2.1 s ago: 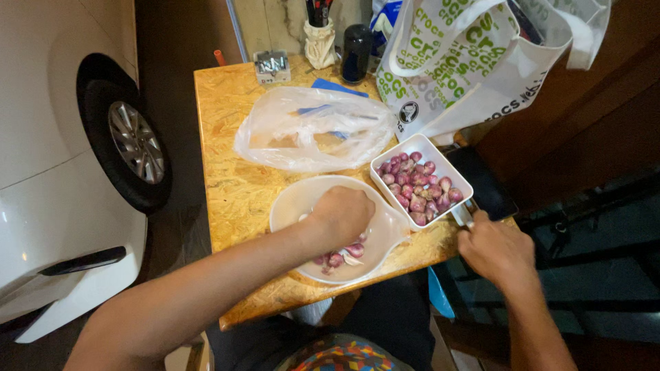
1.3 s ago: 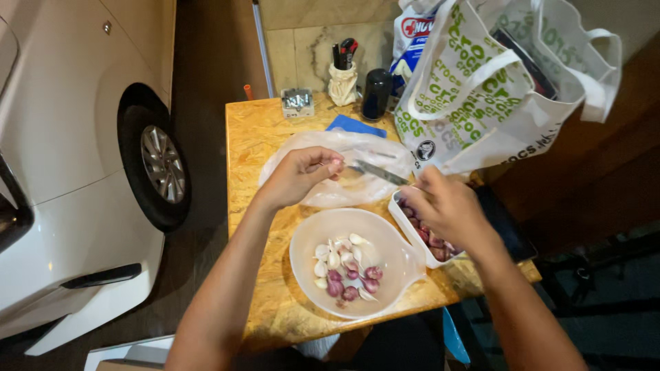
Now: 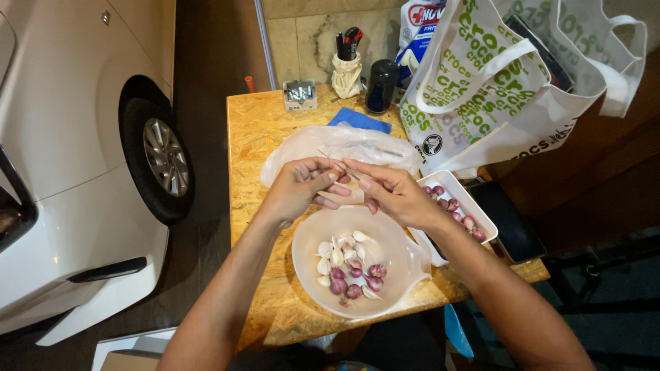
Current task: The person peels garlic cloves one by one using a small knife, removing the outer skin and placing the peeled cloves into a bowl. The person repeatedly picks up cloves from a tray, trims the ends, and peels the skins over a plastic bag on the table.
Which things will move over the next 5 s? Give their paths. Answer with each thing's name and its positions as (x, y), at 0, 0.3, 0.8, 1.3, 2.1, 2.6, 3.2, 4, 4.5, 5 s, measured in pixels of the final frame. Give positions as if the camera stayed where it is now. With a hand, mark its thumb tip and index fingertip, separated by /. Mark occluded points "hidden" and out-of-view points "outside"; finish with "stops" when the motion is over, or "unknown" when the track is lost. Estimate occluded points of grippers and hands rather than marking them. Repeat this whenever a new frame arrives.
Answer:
small paring knife: (354, 175) (354, 172) (358, 172) (378, 166) (349, 163) (347, 164) (361, 168) (357, 172) (371, 164) (373, 159)
left hand: (334, 172)/(342, 171) (338, 172)/(345, 170) (334, 170)/(344, 169) (332, 168)/(336, 159) (334, 165)/(337, 156) (335, 167)/(337, 154) (340, 167)/(341, 153) (335, 170)/(337, 159) (344, 179)/(344, 168) (340, 166)/(346, 162)
right hand: (361, 182)/(345, 161) (363, 183)/(349, 164) (368, 170)/(349, 165) (386, 161)/(367, 157) (357, 175)/(342, 151) (357, 176)/(342, 156) (371, 167)/(352, 162) (359, 182)/(345, 155) (347, 175)/(345, 172) (355, 167)/(348, 163)

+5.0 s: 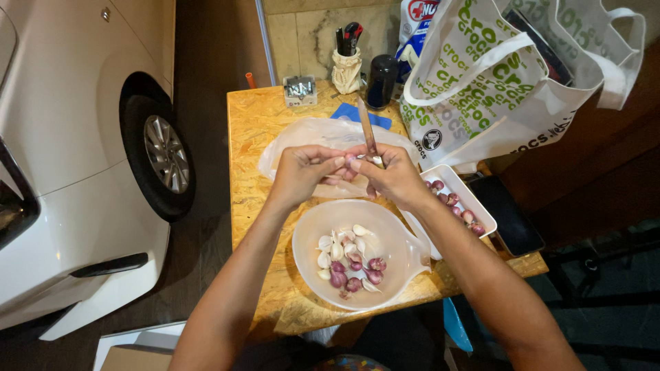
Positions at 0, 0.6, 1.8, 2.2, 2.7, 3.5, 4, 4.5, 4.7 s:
small paring knife: (373, 154) (384, 148) (353, 168) (350, 169) (365, 156) (351, 163) (360, 159) stops
small purple shallot: (350, 160) (352, 154) (342, 162) (341, 164) (337, 154) (339, 155) stops
left hand: (341, 161)/(347, 156) (352, 161)/(354, 145) (341, 168)/(344, 156) (342, 169)/(342, 164) (334, 163)/(340, 146) (337, 159)/(342, 152) (335, 159)/(341, 143) (338, 150)/(346, 152) (334, 152)/(343, 151)
right hand: (355, 161)/(348, 158) (365, 156)/(358, 159) (362, 181)/(347, 152) (361, 180)/(348, 154) (373, 161)/(356, 148) (360, 174)/(345, 147) (368, 165)/(352, 148) stops

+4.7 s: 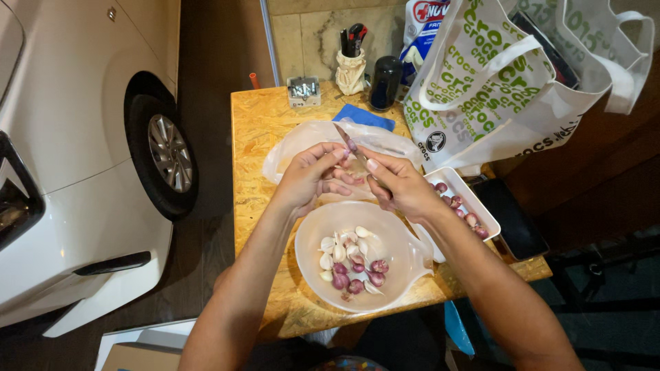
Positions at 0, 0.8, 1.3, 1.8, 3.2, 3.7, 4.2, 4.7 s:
small paring knife: (362, 160) (370, 166) (362, 166) (353, 168) (370, 160) (350, 171) (363, 167) (370, 162)
small purple shallot: (345, 153) (332, 152) (334, 155) (335, 159) (336, 159) (337, 160) (341, 161) (335, 157)
left hand: (338, 153)/(346, 153) (327, 154)/(336, 150) (335, 161)/(341, 152) (338, 166)/(340, 163) (337, 164)/(341, 155) (340, 171)/(341, 159) (343, 167)/(346, 161) (335, 161)/(343, 152)
right hand: (371, 164)/(354, 150) (377, 166)/(360, 157) (361, 175)/(348, 145) (360, 178)/(342, 154) (369, 170)/(360, 140) (358, 179)/(339, 154) (366, 171)/(348, 156) (371, 165)/(355, 150)

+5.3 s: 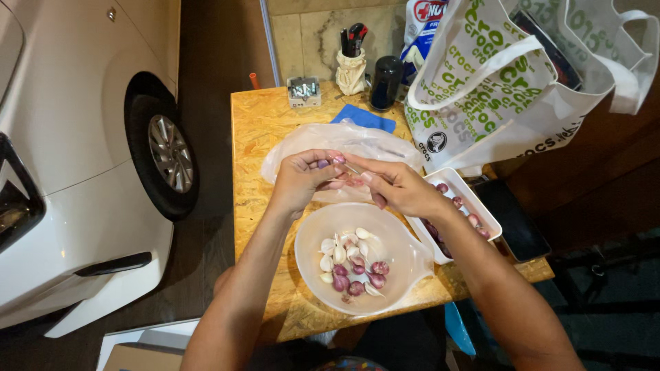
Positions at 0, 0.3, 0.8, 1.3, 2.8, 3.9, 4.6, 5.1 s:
small paring knife: (359, 172) (354, 169) (365, 161) (379, 158) (405, 165) (372, 163) (362, 167) (344, 167)
small purple shallot: (338, 160) (339, 163) (339, 160) (329, 159) (372, 251) stops
small purple shallot clove: (323, 163) (323, 165) (324, 163) (322, 169) (341, 190) (339, 161) (336, 159) (333, 163)
left hand: (337, 167)/(340, 159) (339, 167)/(341, 162) (338, 166)/(339, 155) (317, 155)/(336, 155) (324, 147)/(351, 167) (336, 167)/(343, 160) (334, 163)/(339, 157) (332, 166)/(336, 165)
right hand: (363, 178)/(345, 156) (366, 176)/(348, 158) (371, 166)/(355, 151) (386, 170)/(382, 167) (380, 181)/(380, 164) (364, 173)/(359, 143) (364, 178)/(347, 153) (357, 178)/(340, 155)

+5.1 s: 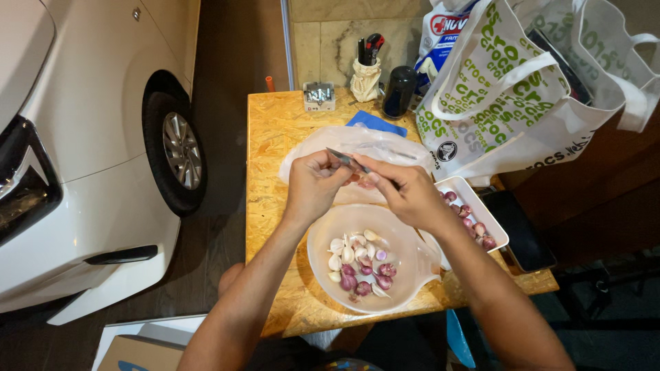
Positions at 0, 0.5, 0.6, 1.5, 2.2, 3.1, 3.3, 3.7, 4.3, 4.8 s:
small paring knife: (362, 168) (369, 166) (380, 171) hidden hidden (352, 185) (359, 185) (365, 183) (366, 173) (367, 168)
small purple shallot clove: (351, 164) (357, 161) (359, 159) hidden hidden (343, 177) (346, 176) (347, 175) (334, 173) (331, 166)
left hand: (349, 167)/(353, 166) (351, 164)/(356, 161) (349, 161)/(358, 157) (155, 228)/(169, 228) (235, 194)/(240, 184) (338, 175)/(345, 177) (339, 177)/(345, 176) (344, 178)/(353, 171) (333, 177)/(343, 168) (330, 173)/(337, 164)
right hand: (374, 178)/(359, 156) (378, 169)/(363, 158) (388, 166)/(369, 158) (217, 232)/(213, 224) (274, 182)/(267, 164) (361, 194)/(346, 174) (362, 190)/(349, 174) (370, 183)/(355, 175) (373, 177)/(365, 187) (365, 179)/(359, 161)

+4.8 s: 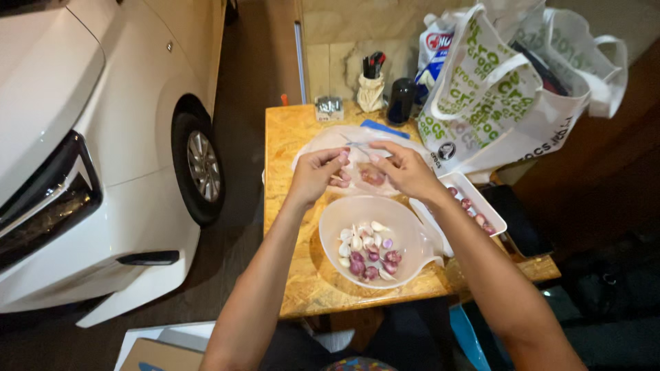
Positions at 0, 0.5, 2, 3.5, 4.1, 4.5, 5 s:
small paring knife: (375, 154) (358, 162) (365, 162) (358, 165) (361, 155) (367, 151) (356, 158)
right hand: (374, 162)/(368, 149) (363, 161)/(347, 152) (368, 168)/(353, 149) (365, 172)/(351, 150) (371, 160)/(357, 149) (374, 159)/(361, 145) (362, 168)/(351, 142)

